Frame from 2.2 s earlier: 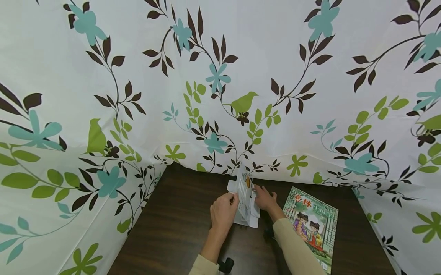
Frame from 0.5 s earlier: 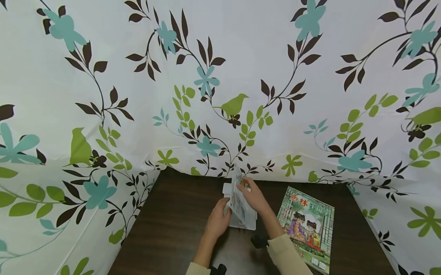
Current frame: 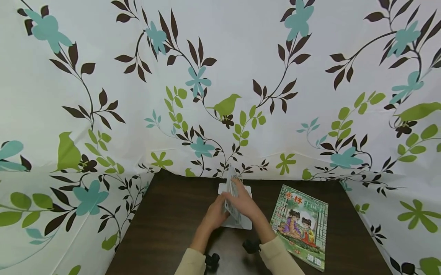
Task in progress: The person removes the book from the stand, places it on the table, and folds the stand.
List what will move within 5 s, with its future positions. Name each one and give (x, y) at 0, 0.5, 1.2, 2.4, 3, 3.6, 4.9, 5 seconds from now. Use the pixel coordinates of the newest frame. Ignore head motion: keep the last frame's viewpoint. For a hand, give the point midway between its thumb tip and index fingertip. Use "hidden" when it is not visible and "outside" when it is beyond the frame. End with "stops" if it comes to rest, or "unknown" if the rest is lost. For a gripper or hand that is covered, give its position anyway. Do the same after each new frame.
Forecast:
right hand: (227, 186) (225, 187) (225, 187) (239, 186) stops

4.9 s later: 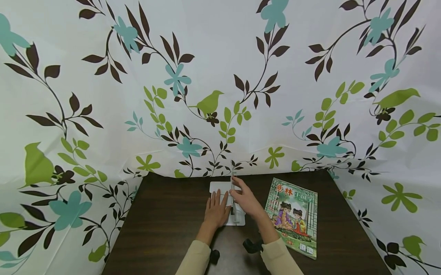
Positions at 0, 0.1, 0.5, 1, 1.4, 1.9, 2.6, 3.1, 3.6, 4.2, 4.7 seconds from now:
white folding book stand: (230, 201) (230, 201) (230, 201) (230, 201) (231, 201) (230, 200) (225, 198) (222, 196) (220, 196) (219, 198) (218, 200)
left hand: (227, 202) (227, 202) (226, 202) (223, 194) (226, 194) (231, 204) (219, 200) (207, 202) (200, 206) (196, 209) (195, 215)
right hand: (229, 185) (229, 185) (230, 185) (230, 184) (230, 184) (229, 184) (220, 190) (220, 200) (214, 209) (213, 213) (213, 217)

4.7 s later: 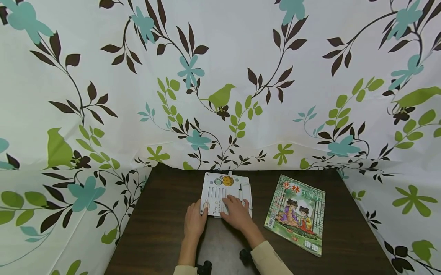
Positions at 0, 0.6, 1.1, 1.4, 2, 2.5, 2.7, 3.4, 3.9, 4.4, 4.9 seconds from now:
left hand: (202, 207) (202, 208) (201, 209) (200, 213) (204, 222) (206, 222) (205, 222) (200, 216) (197, 212) (196, 204) (196, 198)
right hand: (220, 209) (220, 210) (220, 208) (227, 194) (236, 188) (239, 189) (239, 189) (241, 192) (242, 196) (242, 201) (242, 206)

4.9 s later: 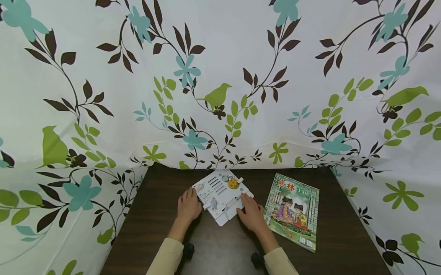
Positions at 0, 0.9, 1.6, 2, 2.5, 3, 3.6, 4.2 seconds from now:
left hand: (193, 197) (199, 187) (206, 183) (206, 189) (215, 216) (216, 221) stops
right hand: (238, 204) (238, 214) (237, 218) stops

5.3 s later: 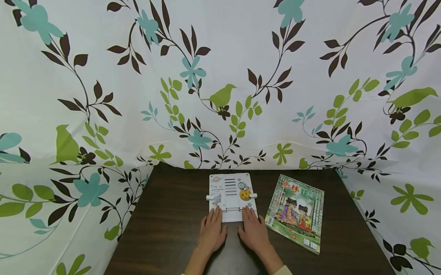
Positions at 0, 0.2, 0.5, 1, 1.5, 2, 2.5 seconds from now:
left hand: (221, 222) (221, 221) (217, 215) (205, 201) stops
right hand: (240, 221) (240, 219) (244, 213) (256, 201) stops

